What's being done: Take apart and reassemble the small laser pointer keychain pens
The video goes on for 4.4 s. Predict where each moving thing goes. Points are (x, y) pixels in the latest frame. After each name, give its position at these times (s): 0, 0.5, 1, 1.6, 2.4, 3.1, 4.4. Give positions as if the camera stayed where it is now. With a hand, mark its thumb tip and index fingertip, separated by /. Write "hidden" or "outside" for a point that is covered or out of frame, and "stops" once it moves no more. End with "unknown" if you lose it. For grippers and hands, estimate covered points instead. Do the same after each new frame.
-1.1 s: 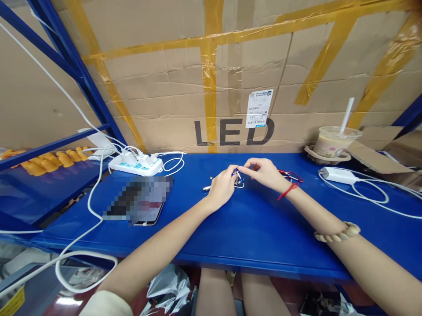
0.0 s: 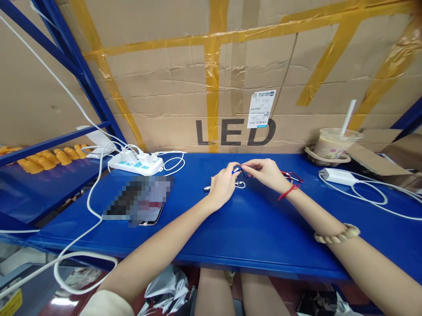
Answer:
blue laser pointer barrel: (235, 169) (236, 171) (234, 165) (230, 163) (247, 168) (245, 170) (234, 168)
blue pointer end cap with keychain: (241, 168) (246, 167) (252, 164) (246, 165) (261, 163) (257, 171) (250, 176)
left hand: (238, 172)/(240, 165) (238, 172)/(242, 169) (234, 166)/(239, 164) (230, 165)/(235, 162) (252, 168)/(252, 168) (250, 172)/(247, 170) (240, 168)/(237, 165)
right hand: (243, 167)/(241, 169) (246, 168)/(245, 165) (254, 159)/(253, 161) (246, 159)/(247, 161) (263, 155)/(262, 157) (252, 166)/(254, 169) (246, 181)/(243, 175)

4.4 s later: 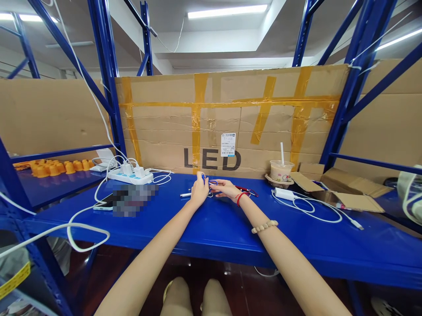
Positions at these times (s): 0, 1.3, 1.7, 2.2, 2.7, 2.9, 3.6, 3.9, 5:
left hand: (207, 178)/(206, 176) (209, 180)/(208, 178) (207, 179)/(206, 178) (208, 179)/(208, 179) (209, 175)/(206, 178) (218, 181)/(207, 179) (218, 185)/(208, 181) (215, 179)/(207, 179) (210, 178)/(205, 179)
right hand: (209, 186)/(209, 183) (212, 180)/(213, 176) (213, 178)/(214, 173) (211, 183)/(209, 181) (215, 177)/(214, 177) (216, 175)/(215, 174) (213, 178)/(212, 176) (214, 177)/(213, 177) (217, 177)/(212, 178)

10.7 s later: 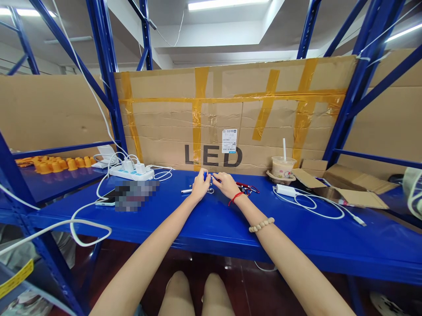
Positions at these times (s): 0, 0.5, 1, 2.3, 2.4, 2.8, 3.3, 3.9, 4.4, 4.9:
blue laser pointer barrel: (205, 176) (203, 175) (202, 175) (202, 177) (202, 176) (203, 176) (204, 174) (212, 178) (222, 181) (221, 181)
blue pointer end cap with keychain: (213, 175) (215, 173) (215, 173) (221, 187) (221, 186) hidden hidden hidden hidden hidden
left hand: (210, 175)/(209, 176) (213, 173)/(207, 173) (216, 177)/(206, 175) (211, 175)/(205, 178) (211, 175)/(206, 178) (211, 176)/(206, 178) (210, 172)/(207, 174) (217, 173)/(216, 176) (229, 179)/(225, 182) (228, 178)/(225, 182)
right hand: (212, 178)/(212, 182) (215, 174)/(213, 176) (216, 174)/(212, 176) (221, 187)/(222, 186) (221, 188)/(222, 186) (221, 188)/(221, 186) (211, 174)/(210, 175) (218, 175)/(214, 177) (228, 182)/(227, 184) (227, 185)/(226, 185)

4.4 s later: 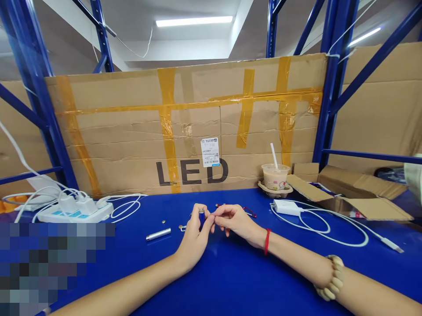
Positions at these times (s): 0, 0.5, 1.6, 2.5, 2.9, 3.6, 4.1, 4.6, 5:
blue laser pointer barrel: (202, 217) (202, 217) (203, 219) (210, 220) (212, 222) (208, 219) (214, 228) stops
small silver button battery: hidden (213, 217) (213, 214) (218, 211) (217, 213) (214, 215) (222, 226) stops
left hand: (213, 213)/(208, 218) (211, 211)/(207, 217) (211, 209)/(210, 220) (217, 219)/(222, 217) (218, 223)/(223, 213) (212, 218)/(219, 219) (219, 229)/(225, 233) (220, 231)/(219, 235) (217, 231)/(217, 232)
right hand: (212, 219)/(210, 219) (211, 223)/(210, 219) (209, 211)/(211, 218) (218, 207)/(219, 211) (217, 215)/(224, 221) (216, 217)/(216, 213) (221, 229)/(227, 230) stops

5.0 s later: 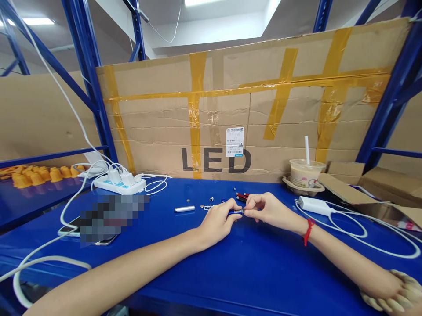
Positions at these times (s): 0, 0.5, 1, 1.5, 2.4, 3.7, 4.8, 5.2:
small silver button battery: (243, 212) (242, 207) (238, 202) (241, 211) hidden hidden hidden hidden
left hand: (240, 213)/(240, 215) (241, 212)/(248, 204) (236, 205)/(241, 207) (240, 213)/(242, 219) (240, 213)/(243, 207) (240, 207)/(241, 211) stops
right hand: (242, 213)/(249, 216) (240, 207)/(245, 212) (239, 203)/(240, 202) (241, 213)/(246, 215) (238, 206)/(247, 214) (237, 201)/(246, 210) stops

